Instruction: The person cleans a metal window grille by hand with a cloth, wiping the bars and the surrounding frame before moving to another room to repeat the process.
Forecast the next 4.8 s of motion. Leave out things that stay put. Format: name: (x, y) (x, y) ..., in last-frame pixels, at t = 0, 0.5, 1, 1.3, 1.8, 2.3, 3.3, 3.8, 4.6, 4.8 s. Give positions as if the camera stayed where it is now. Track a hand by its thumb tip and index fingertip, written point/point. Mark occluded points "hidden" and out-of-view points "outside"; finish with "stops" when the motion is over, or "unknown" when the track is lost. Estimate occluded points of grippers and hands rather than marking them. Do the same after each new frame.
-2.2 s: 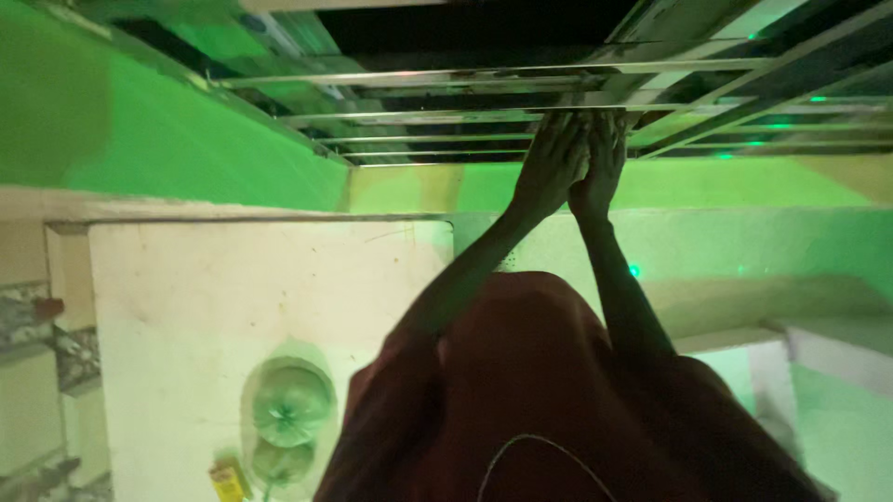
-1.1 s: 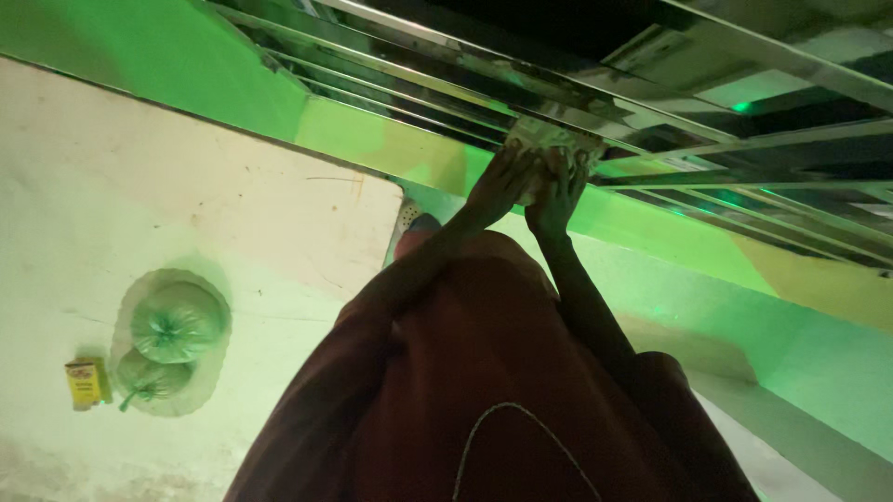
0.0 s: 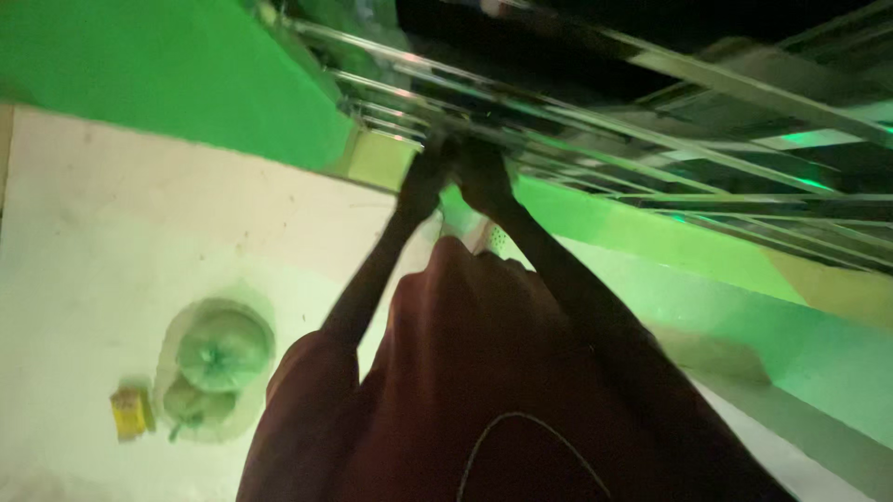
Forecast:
pale crumpled cleaning cloth: (460, 153) (437, 140) (658, 242) outside (551, 36) (560, 11) outside outside outside hidden
left hand: (447, 171)/(449, 142) (422, 167)/(437, 133) (645, 274)/(693, 274) (846, 287)/outside (420, 120)/(491, 33) (491, 111)/outside (817, 67)/outside unknown
right hand: (463, 175)/(454, 155) (451, 160)/(438, 140) (637, 269)/(667, 238) outside (503, 97)/outside (486, 94)/outside (821, 52)/outside unknown

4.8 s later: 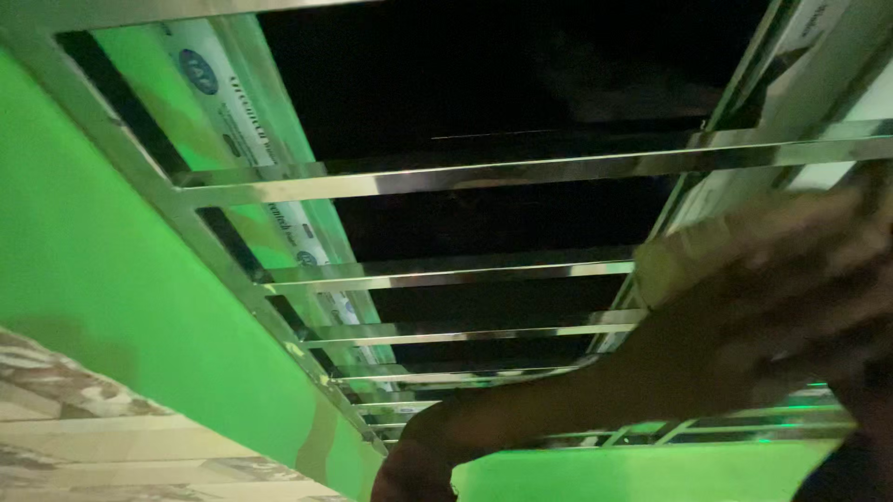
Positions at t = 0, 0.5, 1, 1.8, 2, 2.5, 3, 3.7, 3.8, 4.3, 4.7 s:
pale crumpled cleaning cloth: (726, 248) (494, 171) (312, 206) (547, 188) (616, 188) (839, 125) outside outside outside (462, 10) outside
left hand: (834, 362)/(872, 336) (429, 262)/(447, 226) (272, 266)/(231, 224) (526, 260)/(567, 235) (605, 259)/(650, 240) (753, 242)/(789, 216) (831, 39)/outside (312, 70)/outside (283, 57)/outside (481, 58)/outside outside
right hand: (790, 263)/(828, 205) (442, 217)/(429, 140) (202, 226)/(199, 165) (569, 226)/(538, 149) (642, 222)/(640, 143) (741, 206)/(888, 134) (858, 20)/outside (329, 28)/outside (287, 32)/outside (486, 20)/outside outside

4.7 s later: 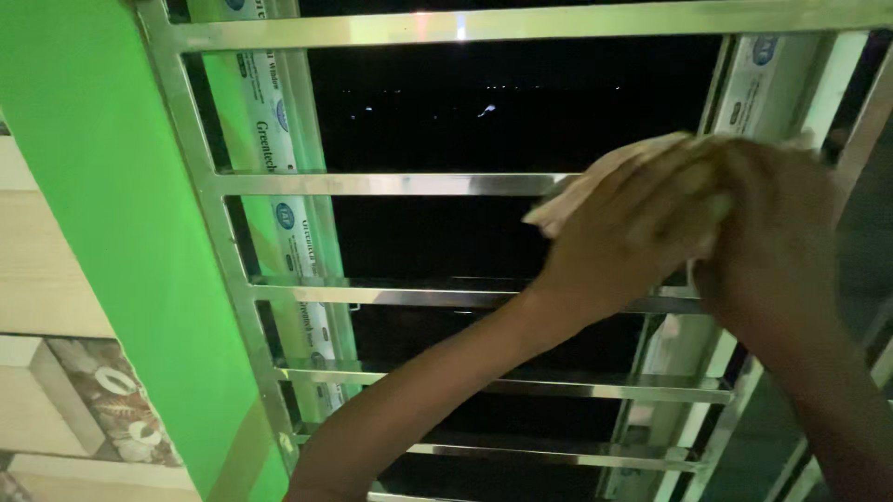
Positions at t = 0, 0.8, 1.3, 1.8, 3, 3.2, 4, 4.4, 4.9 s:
pale crumpled cleaning cloth: (649, 174) (537, 52) hidden hidden outside outside outside outside outside
left hand: (694, 226)/(715, 174) (530, 83)/(536, 12) unknown
right hand: (710, 243)/(708, 168) (547, 89)/outside (244, 105)/(252, 105) (234, 273)/(228, 258) outside outside outside outside outside

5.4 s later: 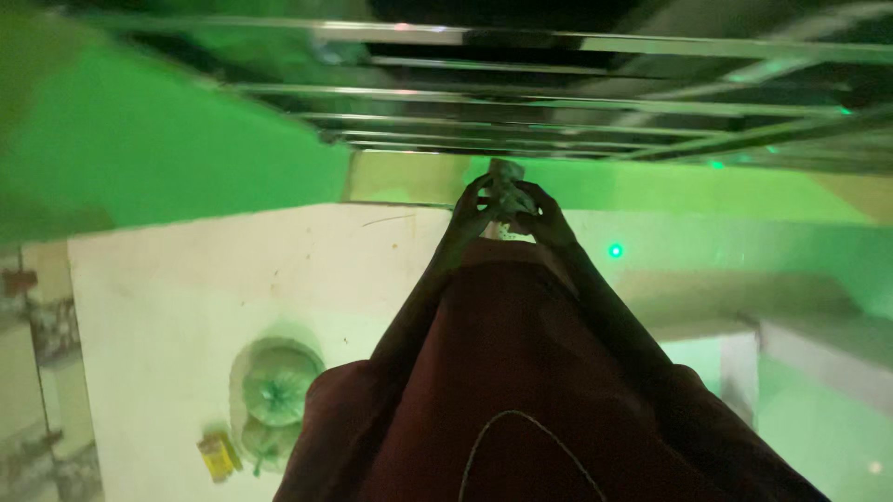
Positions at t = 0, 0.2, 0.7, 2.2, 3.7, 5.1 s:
pale crumpled cleaning cloth: (507, 192) (576, 187) (660, 205) (809, 128) (642, 155) (624, 149)
left hand: (503, 201)/(491, 171) (572, 203)/(569, 161) (664, 220)/(659, 172) (738, 154)/(749, 125) (623, 177)/(622, 157) (615, 167)/(608, 138)
right hand: (513, 214)/(513, 180) (565, 225)/(587, 181) (632, 232)/(706, 182) (759, 155)/(853, 127) (638, 168)/(669, 138) (612, 163)/(654, 136)

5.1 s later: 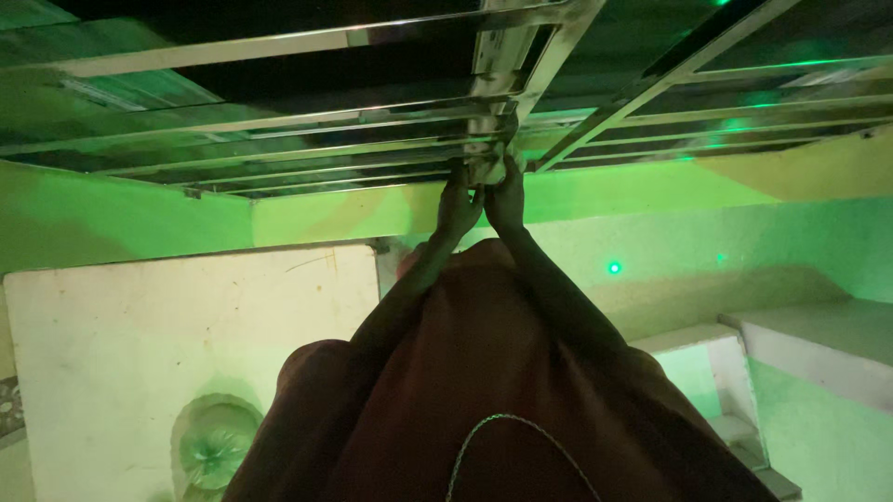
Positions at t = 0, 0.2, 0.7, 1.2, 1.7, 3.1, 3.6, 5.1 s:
pale crumpled cleaning cloth: (486, 167) (487, 170) (473, 209) (437, 276) (448, 327) (619, 288) (612, 242) hidden
left hand: (481, 185)/(467, 159) (484, 193)/(473, 166) (478, 215)/(463, 191) (440, 271)/(420, 245) (445, 322)/(431, 298) (620, 282)/(625, 244) (605, 240)/(607, 205) unknown
right hand: (480, 182)/(509, 151) (474, 188)/(510, 152) (463, 234)/(483, 184) (434, 294)/(450, 250) (452, 341)/(468, 310) (627, 301)/(636, 257) (619, 264)/(628, 210) unknown

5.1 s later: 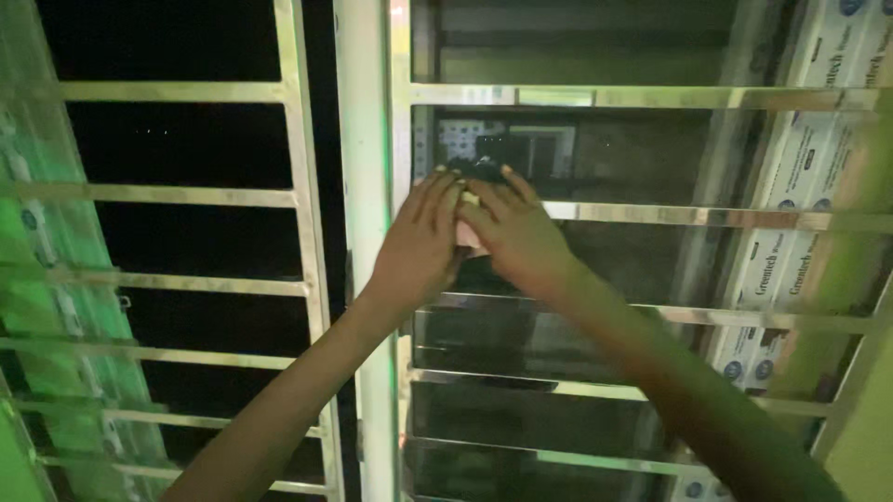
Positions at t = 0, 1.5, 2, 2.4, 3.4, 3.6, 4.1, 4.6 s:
pale crumpled cleaning cloth: (467, 223) hidden (875, 275) (878, 289) (420, 334) (422, 337) (549, 345) hidden
left hand: (459, 250)/(453, 180) (882, 248)/outside (888, 344)/outside (862, 354)/(885, 296) (415, 332)/(426, 303) (414, 340)/(415, 300) (513, 333)/(529, 302) (785, 341)/(798, 303)
right hand: (487, 243)/(457, 206) outside (873, 366)/outside (871, 379)/outside (438, 331)/(412, 268) (407, 343)/(399, 272) (536, 353)/(530, 278) (810, 348)/(815, 300)

